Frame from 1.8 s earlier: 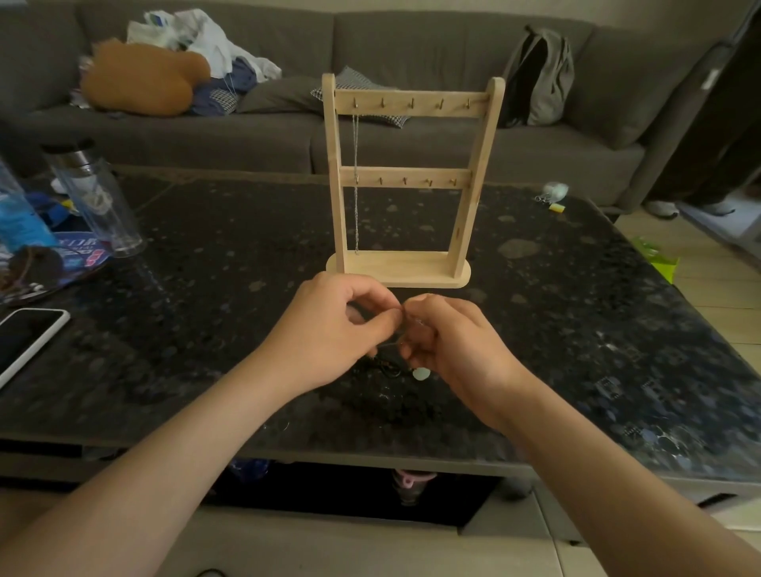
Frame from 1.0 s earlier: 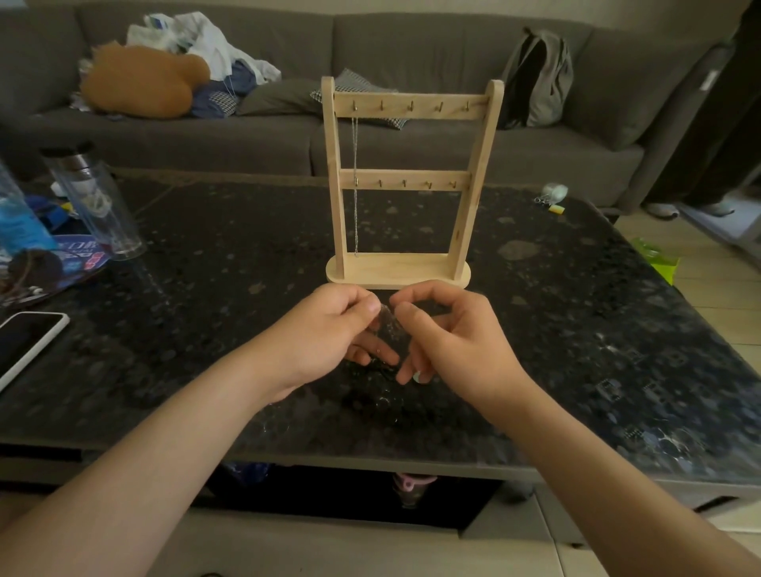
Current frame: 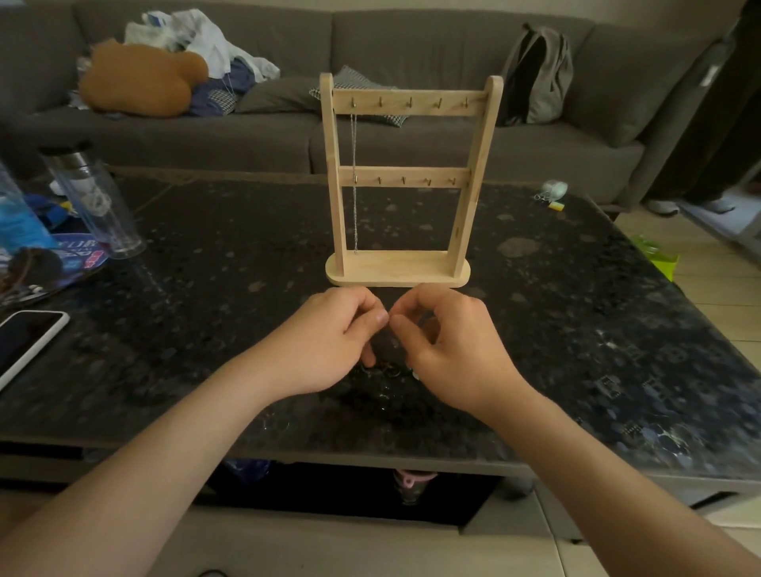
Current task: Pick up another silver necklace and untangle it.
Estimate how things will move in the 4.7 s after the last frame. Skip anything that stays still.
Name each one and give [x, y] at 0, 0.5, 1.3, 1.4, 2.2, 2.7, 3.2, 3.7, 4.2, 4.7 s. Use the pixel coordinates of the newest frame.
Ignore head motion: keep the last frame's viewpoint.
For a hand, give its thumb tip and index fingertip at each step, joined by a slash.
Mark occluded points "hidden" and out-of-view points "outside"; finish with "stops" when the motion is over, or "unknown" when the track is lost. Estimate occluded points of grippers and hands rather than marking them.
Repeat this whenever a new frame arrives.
thin silver necklace with pendant: [388, 324] [385, 333] [386, 327] [386, 331] [383, 310] [383, 300] [385, 298] [381, 312] [390, 305] [393, 303]
left hand: [385, 310]/[391, 327] [380, 316]/[382, 330] [383, 317]/[382, 319] [383, 320]/[378, 317] [375, 294]/[386, 292] [371, 295]/[378, 298] [372, 285]/[373, 288] [371, 287]/[384, 299] [379, 288]/[385, 289] [383, 294]/[399, 292]
right hand: [395, 317]/[392, 323] [397, 322]/[395, 332] [390, 327]/[386, 343] [387, 342]/[389, 356] [389, 323]/[385, 340] [403, 302]/[398, 310] [409, 298]/[405, 300] [412, 290]/[403, 297] [414, 286]/[404, 295] [408, 280]/[399, 294]

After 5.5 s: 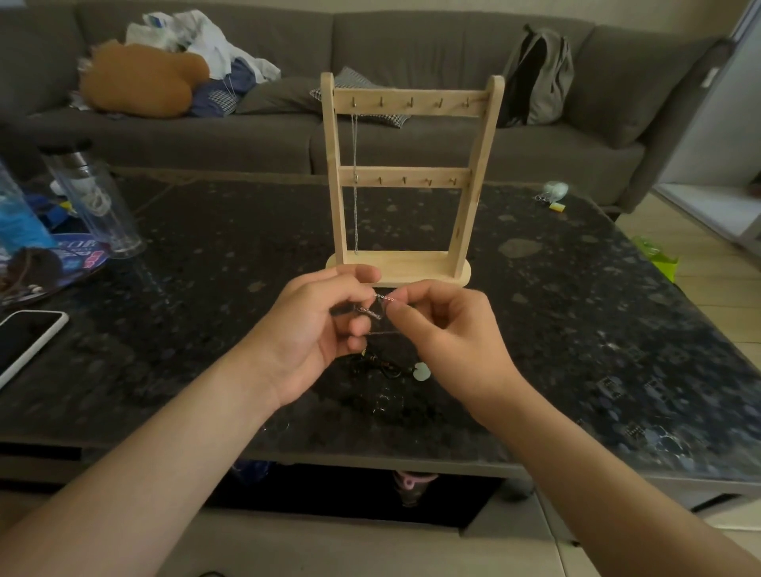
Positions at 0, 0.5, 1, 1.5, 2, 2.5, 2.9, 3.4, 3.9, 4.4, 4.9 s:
thin silver necklace with pendant: [376, 309] [387, 311] [383, 308] [390, 312] [394, 308] [395, 304] [401, 316] [386, 312] [392, 318] [409, 309] [394, 313]
left hand: [373, 297]/[384, 279] [379, 299]/[379, 293] [369, 310]/[402, 269] [380, 313]/[409, 273] [386, 313]/[390, 283] [387, 303]/[381, 288] [400, 312]/[411, 318] [361, 274]/[357, 290] [386, 321]/[375, 297] [402, 309]/[408, 301] [392, 300]/[406, 297]
right hand: [396, 302]/[389, 308] [403, 315]/[397, 314] [407, 312]/[390, 302] [399, 306]/[391, 322] [404, 303]/[400, 318] [411, 301]/[403, 311] [414, 295]/[401, 311] [409, 310]/[390, 331] [412, 297]/[400, 316] [415, 285]/[398, 299] [401, 305]/[387, 295]

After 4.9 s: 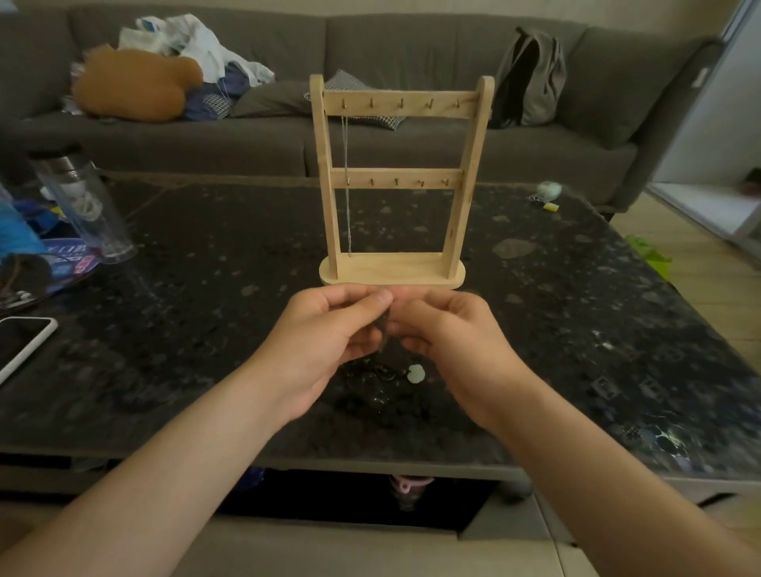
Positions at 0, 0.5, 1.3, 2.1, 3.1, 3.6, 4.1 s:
left hand: [385, 302]/[398, 299] [366, 279]/[376, 302] [376, 328]/[375, 276] [352, 284]/[368, 284] [373, 299]/[381, 313] [372, 299]/[381, 330] [381, 304]/[389, 314]
right hand: [393, 307]/[380, 296] [406, 314]/[404, 300] [400, 302]/[386, 317] [401, 311]/[407, 300] [398, 307]/[403, 294] [395, 315]/[393, 319] [398, 315]/[394, 332]

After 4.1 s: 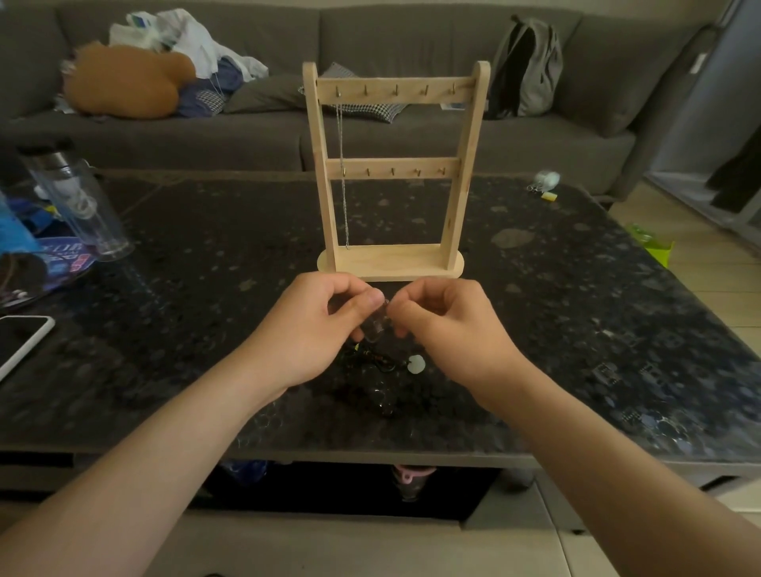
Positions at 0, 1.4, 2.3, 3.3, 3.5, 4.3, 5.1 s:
thin silver necklace with pendant: [383, 313] [386, 319] [382, 326] [385, 328] [386, 328] [393, 321] [380, 307]
left hand: [379, 293]/[388, 304] [382, 302]/[390, 317] [386, 299]/[388, 323] [381, 321]/[383, 326] [378, 325]/[378, 334] [389, 310]/[397, 317] [367, 293]/[381, 313]
right hand: [396, 304]/[393, 322] [399, 305]/[385, 331] [384, 314]/[378, 335] [394, 321]/[390, 337] [405, 316]/[401, 331] [397, 304]/[391, 322] [392, 294]/[391, 309]

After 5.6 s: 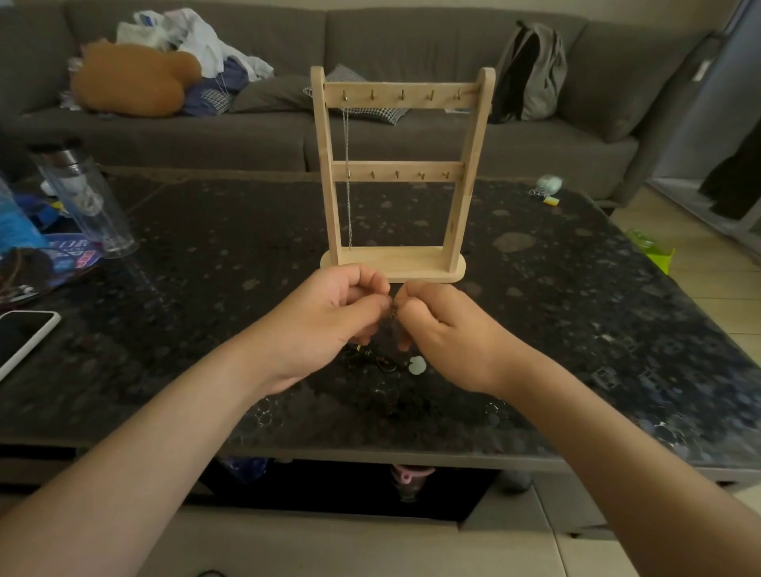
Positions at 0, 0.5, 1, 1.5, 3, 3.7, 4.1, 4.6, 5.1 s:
thin silver necklace with pendant: [391, 313] [382, 331] [391, 304] [379, 310] [379, 302] [379, 300] [385, 312] stops
left hand: [378, 306]/[385, 307] [373, 308]/[388, 318] [376, 282]/[390, 306] [354, 286]/[347, 290] [365, 298]/[340, 291] [370, 305]/[344, 294] [372, 308]/[363, 304] [381, 299]/[360, 294] [376, 291]/[375, 295]
right hand: [402, 303]/[398, 332] [392, 315]/[390, 324] [399, 314]/[401, 319] [400, 323]/[409, 321] [402, 311]/[401, 306] [392, 308]/[386, 325] [394, 312]/[386, 329] [396, 302]/[386, 321] [396, 308]/[397, 331]

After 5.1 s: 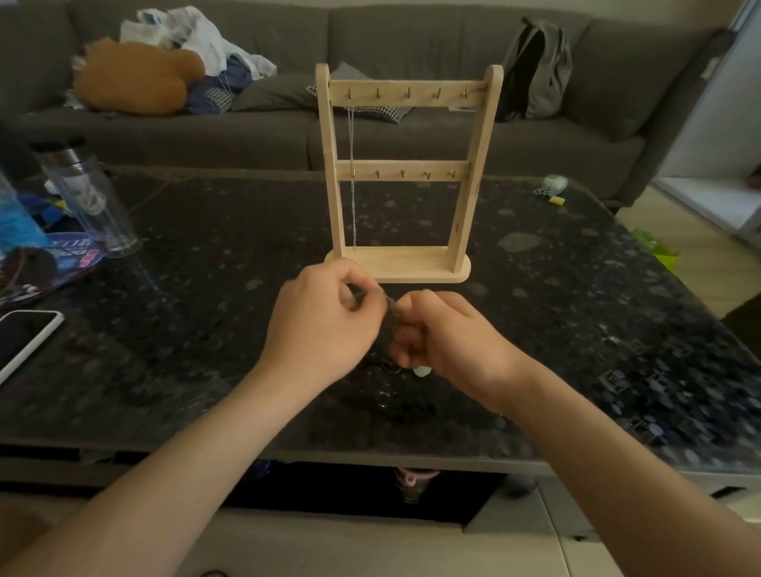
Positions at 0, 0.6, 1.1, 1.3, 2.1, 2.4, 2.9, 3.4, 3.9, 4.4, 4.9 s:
thin silver necklace with pendant: [391, 309] [391, 305] [395, 319] [394, 305] [378, 257] [393, 247] [375, 249] [390, 252] [387, 255] [387, 260] [393, 246]
left hand: [381, 292]/[380, 297] [390, 311]/[366, 288] [388, 312]/[374, 322] [385, 312]/[381, 311] [366, 233]/[367, 256] [374, 239]/[385, 247] [370, 231]/[390, 234] [377, 259]/[397, 247] [379, 248]/[382, 254] [374, 225]/[388, 250] [369, 226]/[384, 239]
right hand: [402, 310]/[403, 333] [415, 294]/[401, 313] [394, 310]/[397, 306] [399, 290]/[407, 271] [393, 239]/[387, 241] [393, 236]/[391, 246] [386, 242]/[375, 238] [408, 234]/[395, 236] [406, 242]/[411, 235] [411, 243]/[415, 237] [405, 250]/[409, 229]

